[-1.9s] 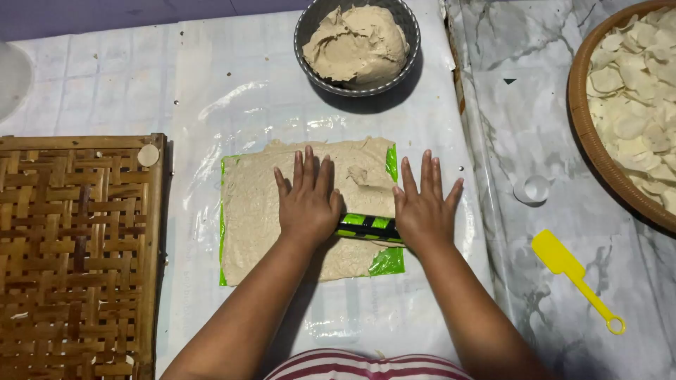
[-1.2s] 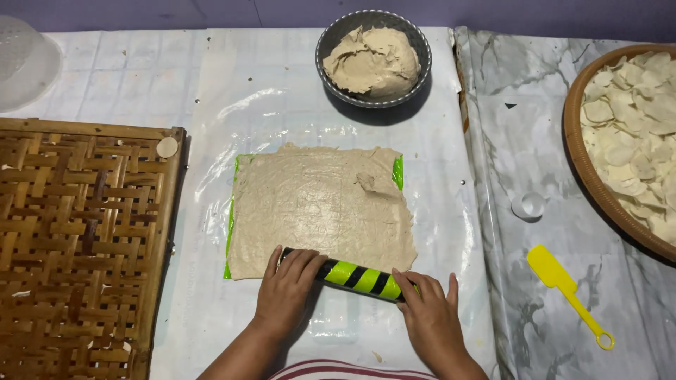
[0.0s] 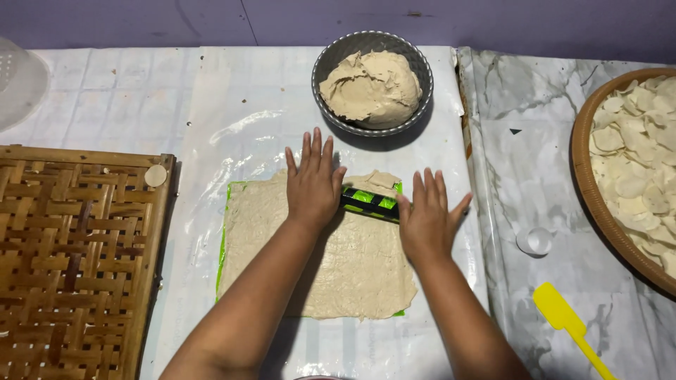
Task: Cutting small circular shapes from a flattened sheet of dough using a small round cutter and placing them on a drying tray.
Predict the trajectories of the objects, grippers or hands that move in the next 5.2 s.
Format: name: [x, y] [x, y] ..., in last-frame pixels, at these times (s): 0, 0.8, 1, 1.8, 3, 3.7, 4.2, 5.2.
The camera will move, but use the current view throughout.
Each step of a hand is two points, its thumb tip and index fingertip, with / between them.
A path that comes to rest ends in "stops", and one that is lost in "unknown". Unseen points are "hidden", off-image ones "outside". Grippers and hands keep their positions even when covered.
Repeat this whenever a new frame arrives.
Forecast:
green and black striped rolling pin: [372, 205] [371, 170] [374, 153] [374, 170] [324, 193] [373, 264] [364, 309] [358, 263]
left hand: [343, 167]/[329, 136] [345, 136]/[327, 115] [332, 146]/[333, 128] [342, 140]/[328, 125] [328, 192]/[315, 161] [356, 222]/[328, 191] [344, 311]/[330, 269] [337, 232]/[327, 202]
right hand: [400, 196]/[419, 174] [402, 195]/[405, 168] [408, 182]/[411, 163] [399, 157]/[418, 146] [356, 214]/[370, 174] [401, 223]/[410, 197] [397, 310]/[411, 271] [388, 238]/[401, 206]

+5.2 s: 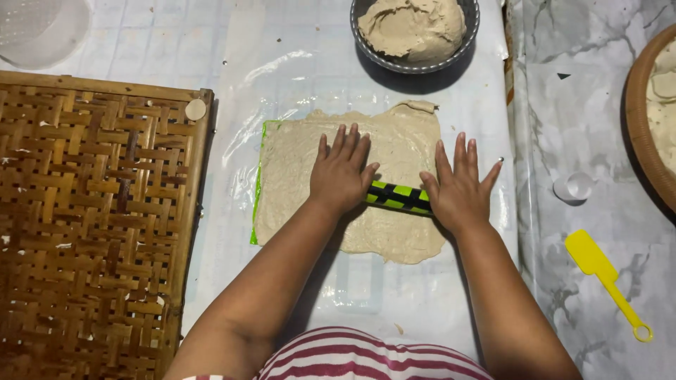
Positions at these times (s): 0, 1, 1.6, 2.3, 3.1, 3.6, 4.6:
green and black striped rolling pin: [393, 196] [391, 206] [386, 245] [376, 211] [388, 172] [410, 127] [512, 135]
left hand: [375, 164]/[365, 135] [380, 150]/[368, 123] [360, 231]/[349, 197] [328, 220]/[333, 188] [334, 164]/[343, 143] [382, 90]/[368, 67] [348, 236]/[340, 195]
right hand: [424, 173]/[440, 142] [422, 219]/[428, 183] [416, 247]/[429, 213] [401, 240]/[404, 209] [428, 203]/[427, 170] [447, 104]/[464, 90] [497, 177]/[533, 165]

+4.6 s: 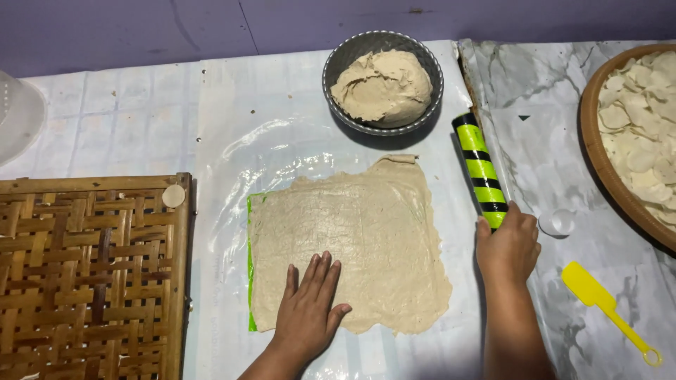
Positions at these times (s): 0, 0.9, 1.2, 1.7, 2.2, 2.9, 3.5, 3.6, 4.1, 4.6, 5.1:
green and black striped rolling pin: [483, 177] [467, 195] stops
small round white plastic cutter: [557, 222] [443, 257] [346, 274] [272, 308] [248, 317] [247, 313] [251, 309] [252, 308] [255, 304] [279, 311] [278, 314]
left hand: [349, 304]/[334, 261] [262, 288]/[260, 285] [235, 289]/[235, 288] [233, 289]/[230, 289] [233, 292]/[228, 291] stops
right hand: [477, 219]/[507, 204] [440, 249]/[444, 240] [335, 286]/[350, 257] [281, 321]/[268, 291] [258, 327]/[241, 306] [255, 324]/[248, 313] [241, 319]/[254, 296] [241, 315]/[259, 295] [245, 304]/[266, 285] [290, 320]/[276, 294] [292, 320]/[273, 295]

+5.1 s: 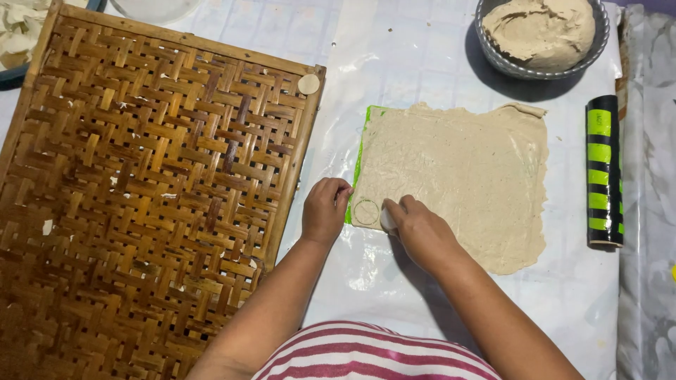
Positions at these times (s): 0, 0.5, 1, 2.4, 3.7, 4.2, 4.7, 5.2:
small round white plastic cutter: [390, 217] [388, 217] [389, 217] [417, 221] [445, 224] [450, 223] [480, 230] [478, 231]
right hand: [400, 227]/[388, 200] [391, 230]/[389, 201] [393, 227]/[391, 201] [414, 231]/[418, 206] [445, 235]/[447, 210] [455, 235]/[458, 207] [480, 245]/[481, 215] [477, 245]/[479, 217]

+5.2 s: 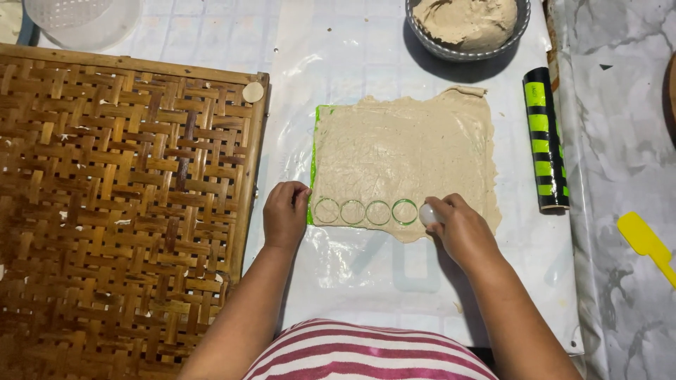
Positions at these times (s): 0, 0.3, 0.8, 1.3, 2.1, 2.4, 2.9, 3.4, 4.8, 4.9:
small round white plastic cutter: [430, 213] [429, 213] [462, 215] [458, 218] [512, 188] [484, 197] [476, 190] [475, 191] [448, 194] [448, 194]
right hand: [431, 226]/[429, 200] [430, 225]/[428, 198] [461, 230]/[462, 200] [458, 228]/[457, 201] [504, 203]/[512, 174] [485, 207]/[486, 178] [472, 204]/[476, 177] [476, 202]/[478, 176] [450, 206]/[447, 180] [452, 206]/[447, 178]

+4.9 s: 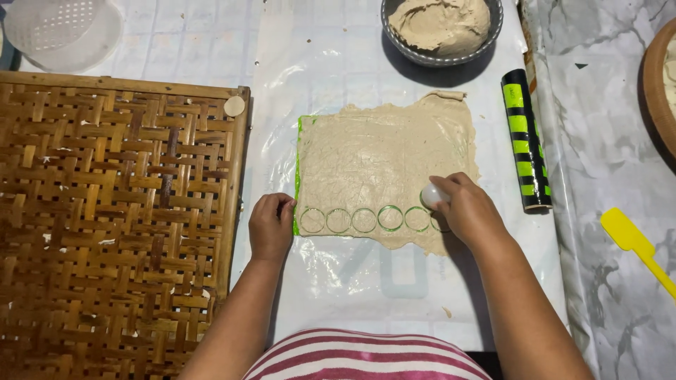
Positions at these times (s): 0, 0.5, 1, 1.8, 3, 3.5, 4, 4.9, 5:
small round white plastic cutter: [433, 195] [409, 196] [408, 195] [382, 192] [358, 195] [355, 196] [355, 195] [331, 197] [329, 197]
right hand: [438, 207]/[431, 179] [414, 208]/[404, 183] [412, 205]/[402, 182] [386, 202]/[374, 179] [368, 201]/[349, 182] [362, 202]/[346, 186] [362, 198]/[346, 182] [338, 202]/[320, 188] [338, 201]/[320, 187]

